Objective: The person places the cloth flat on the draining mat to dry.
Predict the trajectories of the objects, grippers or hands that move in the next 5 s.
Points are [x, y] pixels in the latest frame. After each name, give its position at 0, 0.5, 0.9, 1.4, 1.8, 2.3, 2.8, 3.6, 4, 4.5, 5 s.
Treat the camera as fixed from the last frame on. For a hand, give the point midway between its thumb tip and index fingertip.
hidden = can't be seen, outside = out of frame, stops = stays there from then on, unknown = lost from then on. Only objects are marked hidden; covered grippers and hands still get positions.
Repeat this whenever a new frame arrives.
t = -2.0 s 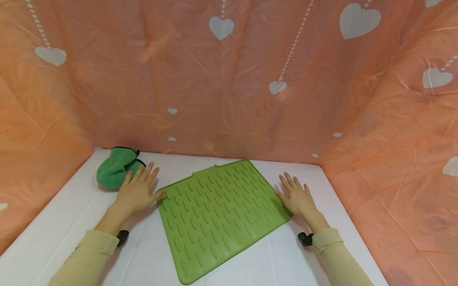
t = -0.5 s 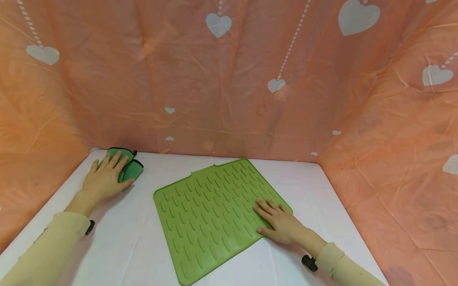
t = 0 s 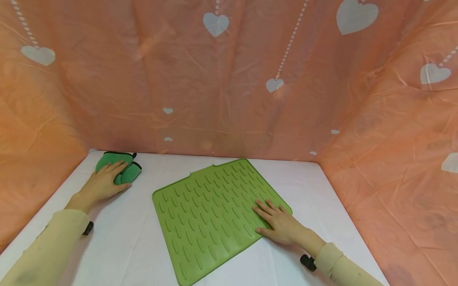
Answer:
green cloth with black trim: [118, 167] [118, 166] [124, 164] [146, 155] [180, 158] [217, 186] [221, 205] [215, 208] [214, 208] [215, 199] [228, 217]
left hand: [127, 174] [123, 170] [124, 164] [144, 156] [177, 162] [213, 188] [220, 216] [196, 194] [194, 202] [198, 186] [217, 222]

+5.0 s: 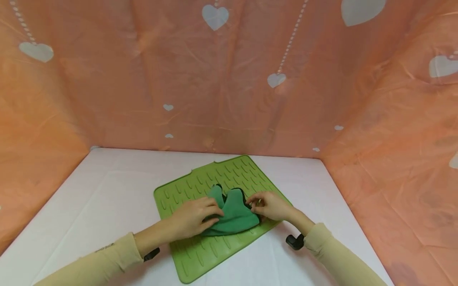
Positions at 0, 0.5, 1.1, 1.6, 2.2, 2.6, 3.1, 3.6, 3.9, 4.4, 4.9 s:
green cloth with black trim: [229, 214] [227, 216] [225, 215] [227, 205] [220, 195] [219, 195] [219, 196] [218, 190] [216, 186] [215, 189] [216, 189]
left hand: [218, 220] [216, 202] [214, 189] [202, 181] [188, 181] [183, 182] [175, 191] [174, 183] [172, 179] [172, 180] [177, 181]
right hand: [246, 207] [243, 194] [236, 192] [245, 176] [243, 166] [242, 171] [247, 187] [248, 171] [244, 164] [243, 170] [250, 172]

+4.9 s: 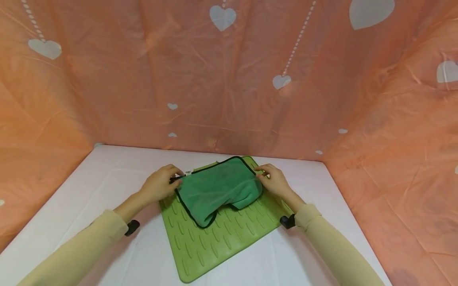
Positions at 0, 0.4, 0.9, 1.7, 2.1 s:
left hand: [180, 180] [201, 208] [212, 225] [204, 206] [202, 218]
right hand: [252, 173] [246, 198] [233, 208] [245, 196] [262, 195]

